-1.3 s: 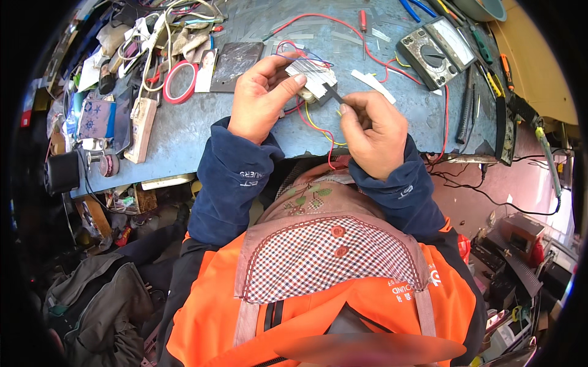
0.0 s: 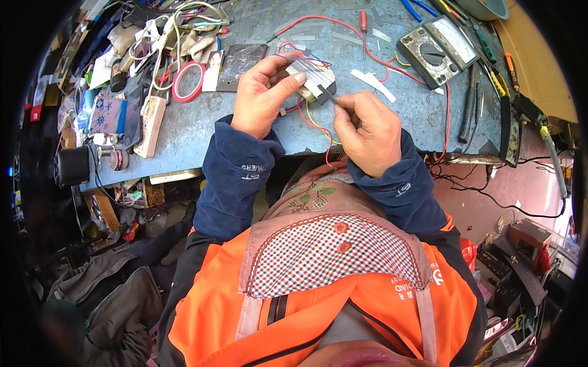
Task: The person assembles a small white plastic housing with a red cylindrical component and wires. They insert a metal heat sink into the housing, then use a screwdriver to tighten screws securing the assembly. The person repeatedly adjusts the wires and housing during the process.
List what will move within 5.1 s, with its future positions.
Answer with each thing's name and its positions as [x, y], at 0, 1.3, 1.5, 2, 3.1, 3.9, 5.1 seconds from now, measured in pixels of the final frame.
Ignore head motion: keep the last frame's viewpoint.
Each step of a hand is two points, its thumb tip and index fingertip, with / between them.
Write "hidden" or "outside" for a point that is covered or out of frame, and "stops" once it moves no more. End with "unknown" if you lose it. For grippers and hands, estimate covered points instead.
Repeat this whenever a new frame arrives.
thin metal lamination strip: [373, 84] [373, 84] [370, 74] [331, 99] [321, 99] hidden hidden
left hand: [302, 77]/[299, 56] [301, 68]/[299, 55] [304, 71]/[299, 56] [307, 73]/[300, 58] [311, 75]/[300, 56] [311, 76]/[300, 58] [305, 64]/[305, 56]
right hand: [338, 113]/[341, 105] [355, 89]/[366, 82] [373, 81]/[382, 78] [334, 112]/[341, 108] [332, 106]/[332, 93] [330, 120]/[322, 95] [316, 91]/[331, 79]

